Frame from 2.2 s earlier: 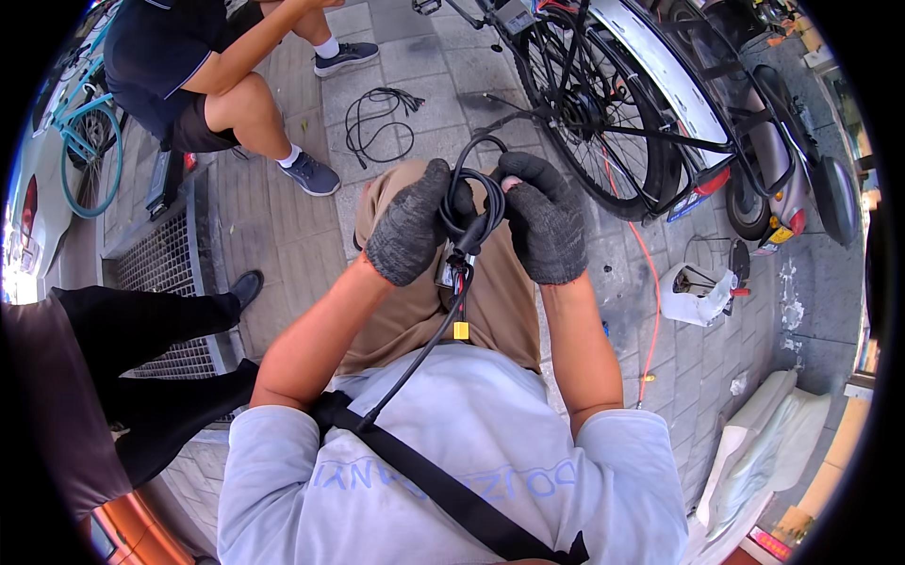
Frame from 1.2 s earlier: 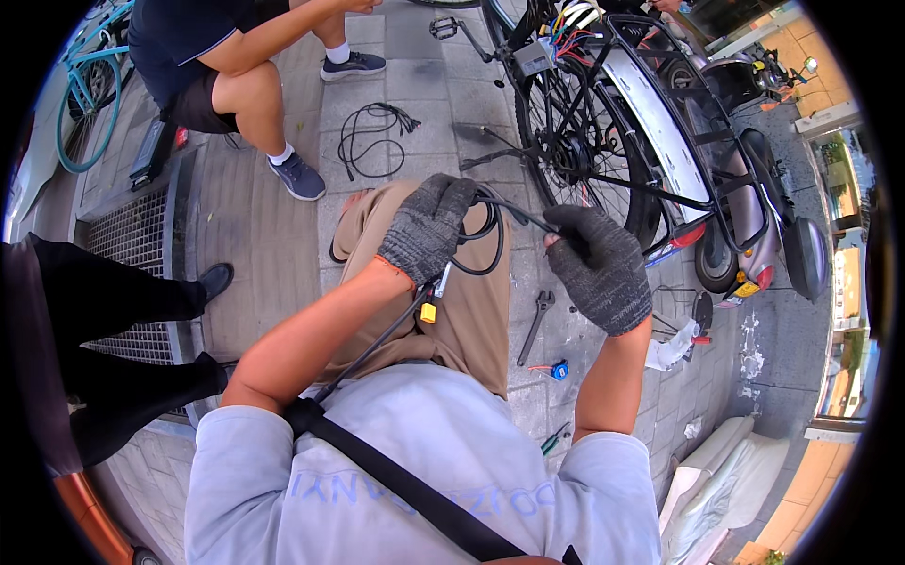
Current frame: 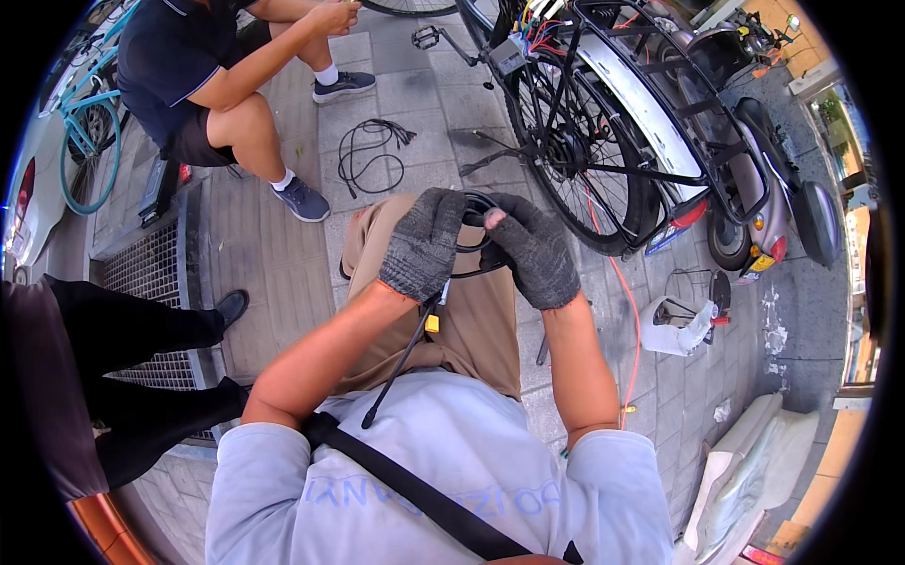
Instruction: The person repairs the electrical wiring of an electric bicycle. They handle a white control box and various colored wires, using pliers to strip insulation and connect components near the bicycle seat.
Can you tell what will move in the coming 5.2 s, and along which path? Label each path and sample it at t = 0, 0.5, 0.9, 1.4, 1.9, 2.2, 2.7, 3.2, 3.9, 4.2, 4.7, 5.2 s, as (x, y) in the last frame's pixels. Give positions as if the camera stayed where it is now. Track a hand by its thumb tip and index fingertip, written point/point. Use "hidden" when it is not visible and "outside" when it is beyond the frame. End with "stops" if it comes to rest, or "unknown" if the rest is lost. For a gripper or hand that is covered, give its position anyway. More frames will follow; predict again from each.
silver control box with long black cable: (450, 277) (453, 292) (434, 285) (437, 285) (439, 285) (435, 288) (423, 280) (432, 294) (260, 170) (319, 236) (243, 184) (348, 245)
left hand: (447, 236)/(456, 198) (451, 236)/(466, 204) (429, 190)/(444, 192) (446, 206)/(449, 195) (466, 226)/(463, 203) (445, 204)/(455, 196) (402, 176)/(415, 168) (496, 258)/(502, 268) (265, 58)/(287, 68) (335, 148)/(344, 152) (234, 84)/(254, 94) (372, 194)/(390, 196)
right hand: (489, 216)/(480, 214) (501, 221)/(513, 205) (514, 221)/(487, 225) (504, 210)/(483, 219) (534, 204)/(531, 196) (634, 170)/(635, 160) (806, 253)/(798, 227) unknown

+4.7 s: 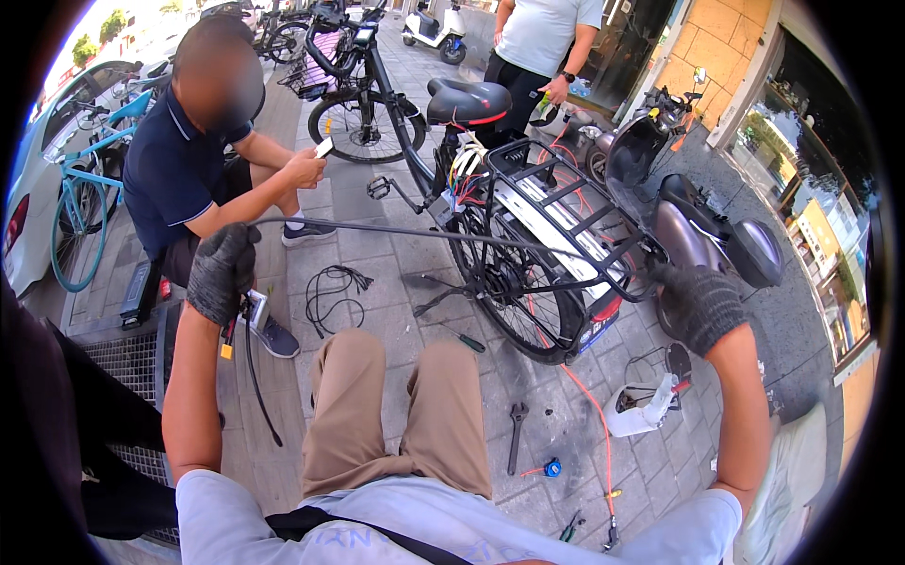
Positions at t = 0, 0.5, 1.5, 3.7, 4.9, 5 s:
silver control box with long black cable: (256, 309) (330, 362) (370, 375) (396, 381) (425, 365) (431, 371)
left hand: (242, 228)/(255, 238) (346, 326)/(358, 328) (478, 380)/(476, 376) (398, 346)/(398, 326) (440, 328)/(447, 319) (452, 335)/(457, 326)
right hand: (671, 289)/(666, 273) (750, 181)/(751, 164) (741, 149)/(740, 132) (688, 257)/(692, 242) (576, 342)/(561, 314) (573, 339)/(558, 312)

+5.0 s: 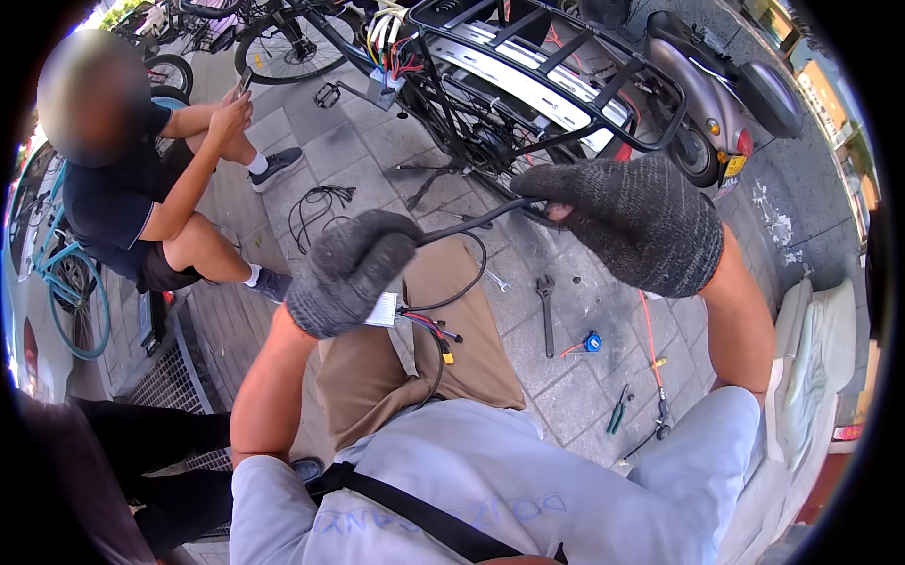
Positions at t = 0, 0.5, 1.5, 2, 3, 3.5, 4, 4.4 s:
silver control box with long black cable: (382, 309) (374, 323) (314, 322) (333, 317) (364, 306) stops
left hand: (403, 249)/(409, 234) (409, 287)/(412, 270) (444, 217)/(448, 179) (455, 201)/(461, 167) (477, 222)/(478, 210) (471, 238)/(468, 218) (370, 190)/(376, 172) (345, 186)/(360, 166)
right hand: (565, 221)/(534, 185) (572, 242)/(548, 198) (486, 244)/(439, 204) (419, 214)/(397, 194) (449, 234)/(422, 211) (439, 247)/(423, 231) (351, 199)/(341, 183) (340, 204)/(333, 188)

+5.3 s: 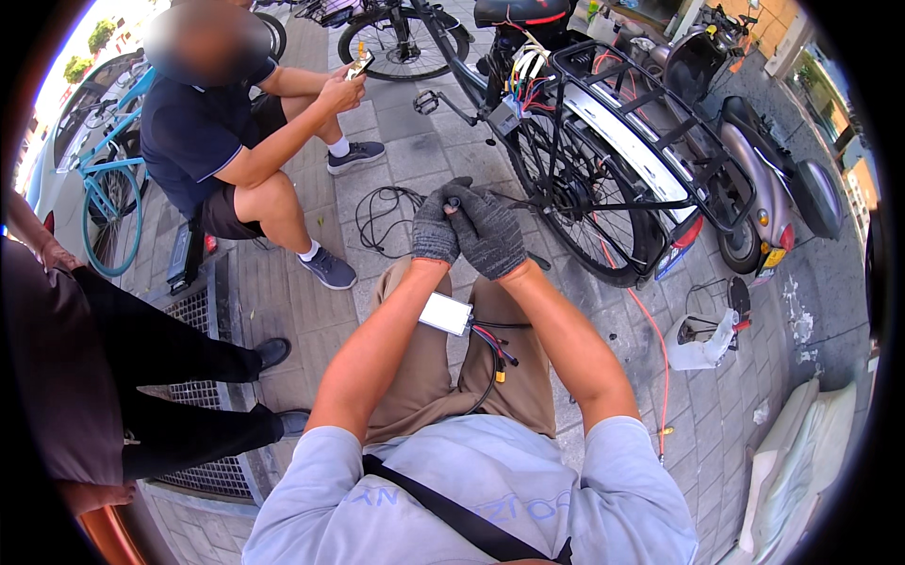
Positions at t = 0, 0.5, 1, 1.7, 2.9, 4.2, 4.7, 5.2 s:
silver control box with long black cable: (445, 314) (440, 312) (425, 307) (398, 309) (411, 304) (437, 196) (428, 172) (422, 189)
small metal-frame stool: hidden hidden hidden hidden hidden (434, 302) (434, 302) (436, 353)
left hand: (444, 193)/(464, 180) (443, 193)/(446, 177) (426, 189)/(430, 173) (368, 188)/(370, 172) (408, 182)/(410, 167) (349, 153)/(347, 141) (356, 148)/(352, 134) (419, 228)/(428, 220)
right hand: (453, 210)/(451, 190) (495, 245)/(499, 220) (551, 305)/(551, 298) (509, 288)/(502, 266) (428, 317)/(431, 314) (429, 233)/(430, 235) (429, 301)/(437, 297) (441, 444)/(448, 449)

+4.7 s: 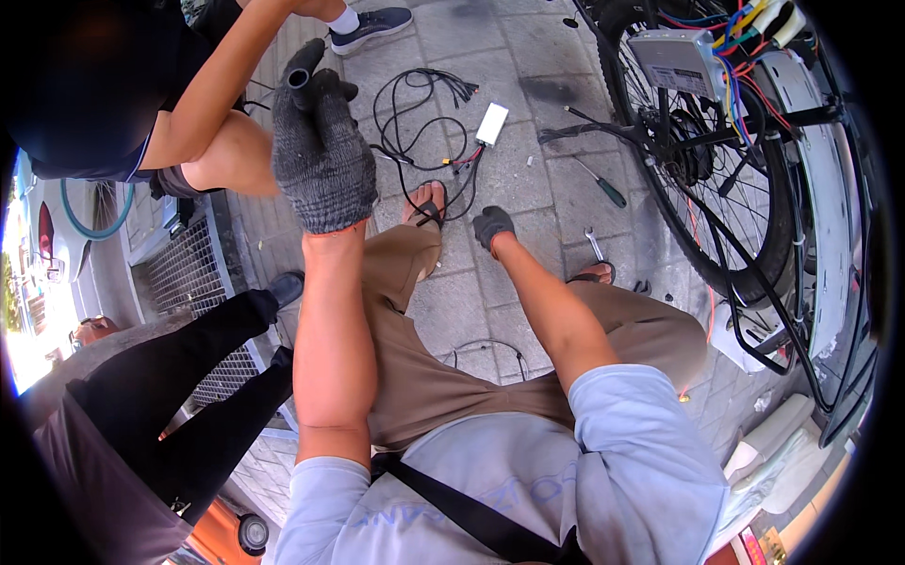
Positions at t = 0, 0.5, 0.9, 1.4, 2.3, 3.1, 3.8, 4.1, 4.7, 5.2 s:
silver control box with colored wires and white connectors: (676, 64) (676, 64) (676, 64) (676, 64) (676, 64) (672, 70) (668, 75) (652, 57) (767, 118) hidden
left hand: (335, 83)/(324, 52) (467, 198)/(482, 178) (516, 237)/(518, 238) (536, 227)/(543, 226) (463, 88)/(458, 58) (722, 38)/outside outside outside unknown
right hand: (472, 222)/(481, 213) (470, 395)/(477, 395) (403, 377)/(408, 374) (460, 334)/(462, 329) (675, 338)/(674, 310) unknown

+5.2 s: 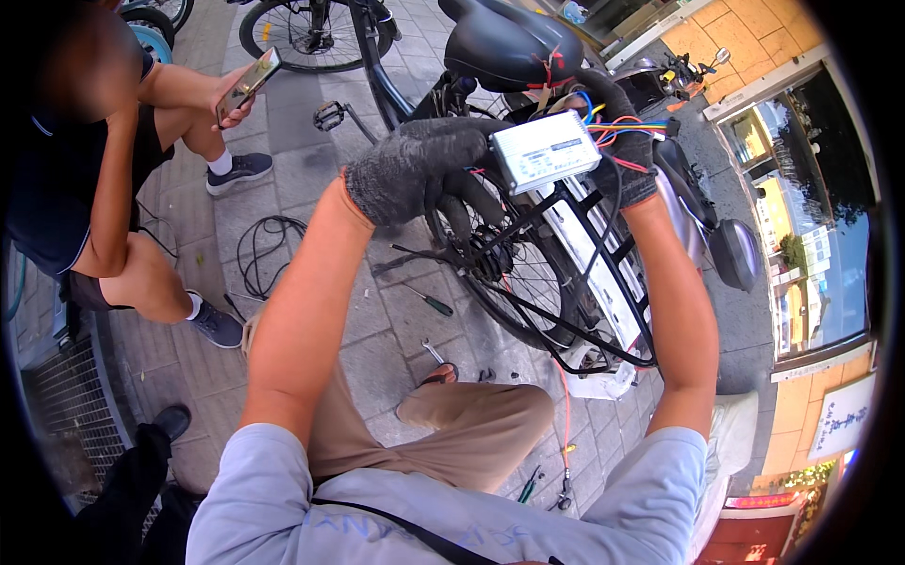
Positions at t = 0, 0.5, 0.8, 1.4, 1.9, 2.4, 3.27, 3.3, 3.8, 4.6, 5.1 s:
silver control box with colored wires and white connectors: (544, 151) (594, 109) (574, 116) (572, 118) (524, 147) (533, 153) (661, 95) (662, 96) (694, 138) (715, 161) (718, 168)
left hand: (476, 137)/(510, 130) (420, 108)/(431, 114) (480, 172)/(473, 150) (480, 173)/(480, 146) (493, 171)/(494, 150) (479, 161)/(484, 148) (486, 167)/(489, 153) (484, 167)/(488, 152) (488, 180)/(485, 170) (492, 179)/(487, 182) (487, 187)/(487, 185)
right hand: (569, 120)/(567, 89) (605, 89)/(596, 81) (606, 78)/(592, 78) (616, 105)/(592, 98) (568, 129)/(571, 110) (564, 114)/(567, 103) (626, 102)/(622, 106) (627, 98)/(621, 105) (629, 143)/(640, 108) (660, 121)/(644, 137) (667, 115)/(645, 132)

